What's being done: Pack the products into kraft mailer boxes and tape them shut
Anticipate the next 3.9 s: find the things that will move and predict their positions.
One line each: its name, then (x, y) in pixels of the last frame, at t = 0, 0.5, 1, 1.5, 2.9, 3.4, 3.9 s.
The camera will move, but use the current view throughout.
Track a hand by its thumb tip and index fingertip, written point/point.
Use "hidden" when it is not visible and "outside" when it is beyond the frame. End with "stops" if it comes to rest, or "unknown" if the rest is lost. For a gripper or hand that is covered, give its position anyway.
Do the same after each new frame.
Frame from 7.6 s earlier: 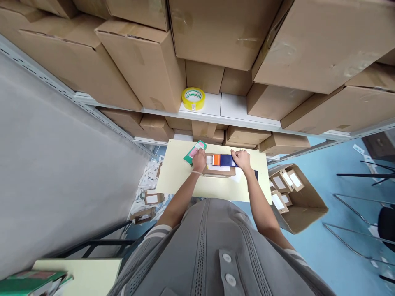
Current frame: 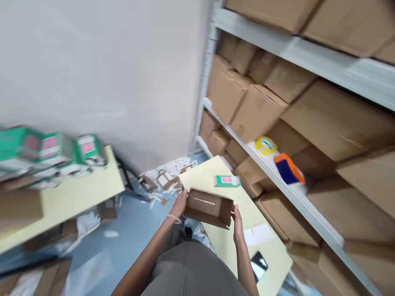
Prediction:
small kraft mailer box: (209, 208) (132, 239) (35, 286) (40, 251) (3, 240) (5, 240) outside
right hand: (237, 203)/(228, 203) (160, 214)/(160, 205) (74, 249)/(92, 226) (79, 231)/(102, 215) outside outside outside/(4, 255)

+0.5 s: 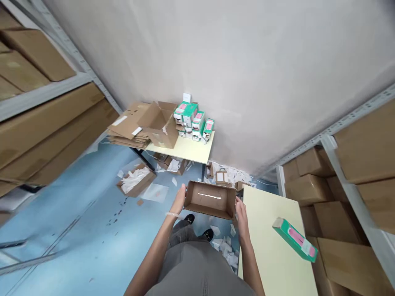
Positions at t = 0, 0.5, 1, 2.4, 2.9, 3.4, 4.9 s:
small kraft mailer box: (210, 200) (176, 179) (178, 165) (177, 150) (178, 151) (177, 145) (169, 135)
handful of white paper strips: hidden hidden hidden hidden hidden (165, 116) (162, 126)
right hand: (237, 203)/(235, 196) (195, 178)/(201, 173) (192, 170)/(199, 170) (175, 156)/(180, 162) (175, 158)/(178, 164) (178, 151)/(182, 158) (173, 140)/(178, 149)

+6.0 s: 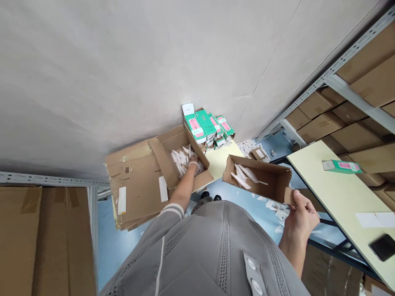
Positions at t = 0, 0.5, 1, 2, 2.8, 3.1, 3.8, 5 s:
small kraft mailer box: (257, 178) (252, 174) (251, 171) (266, 190) (303, 210) (324, 215) (372, 194) (375, 190)
handful of white paper strips: (244, 175) (240, 172) (247, 178) (264, 192) (295, 204) (317, 211) (361, 188) (364, 183)
handful of white paper strips: hidden (183, 146) (238, 160) (265, 189) (296, 203) (318, 210) (363, 187) (365, 183)
right hand: (296, 193)/(297, 196) (290, 186)/(291, 189) (285, 180)/(284, 183) (307, 215)/(300, 219) (354, 249)/(343, 251) (377, 260)/(364, 261) outside outside

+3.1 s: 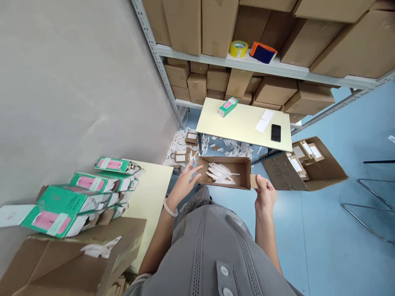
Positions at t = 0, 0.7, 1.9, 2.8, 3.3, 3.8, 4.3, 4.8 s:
small kraft mailer box: (225, 173) (241, 120) (246, 111) (246, 110) (246, 105) (253, 102) (246, 108) (246, 112)
green and pink product box: (228, 106) (228, 106) (228, 106) (228, 105) (225, 98) (254, 93) (252, 106) (250, 111)
handful of white paper strips: (220, 173) (236, 120) (240, 111) (239, 112) (239, 112) hidden hidden hidden
handful of white paper strips: (220, 172) (236, 119) (240, 111) (239, 111) (239, 111) hidden hidden hidden
left hand: (199, 175)/(203, 167) (227, 120)/(228, 114) (236, 114)/(234, 107) (225, 112)/(222, 105) (220, 107)/(217, 96) (239, 106)/(245, 92) (237, 114)/(244, 106) (236, 117)/(242, 112)
right hand: (258, 177)/(258, 180) (265, 122)/(265, 128) (263, 116)/(264, 110) (267, 113)/(271, 110) (259, 94)/(261, 92) (273, 89)/(266, 91) (262, 107)/(261, 108) (259, 116)/(257, 119)

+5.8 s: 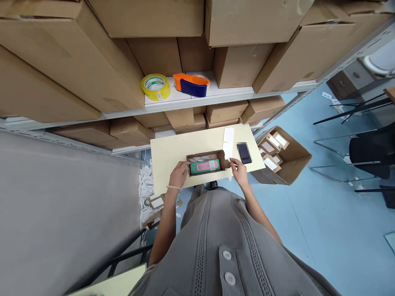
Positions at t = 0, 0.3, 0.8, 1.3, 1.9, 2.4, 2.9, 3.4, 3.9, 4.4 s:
left hand: (188, 168)/(192, 163) (188, 173)/(190, 163) (192, 167)/(195, 163) (198, 178)/(194, 165) (195, 165)/(192, 163) (194, 164)/(188, 163) stops
right hand: (232, 164)/(229, 159) (226, 163)/(224, 158) (220, 163)/(218, 158) (216, 166)/(216, 158) (218, 162)/(216, 155) (226, 148)/(226, 147) unknown

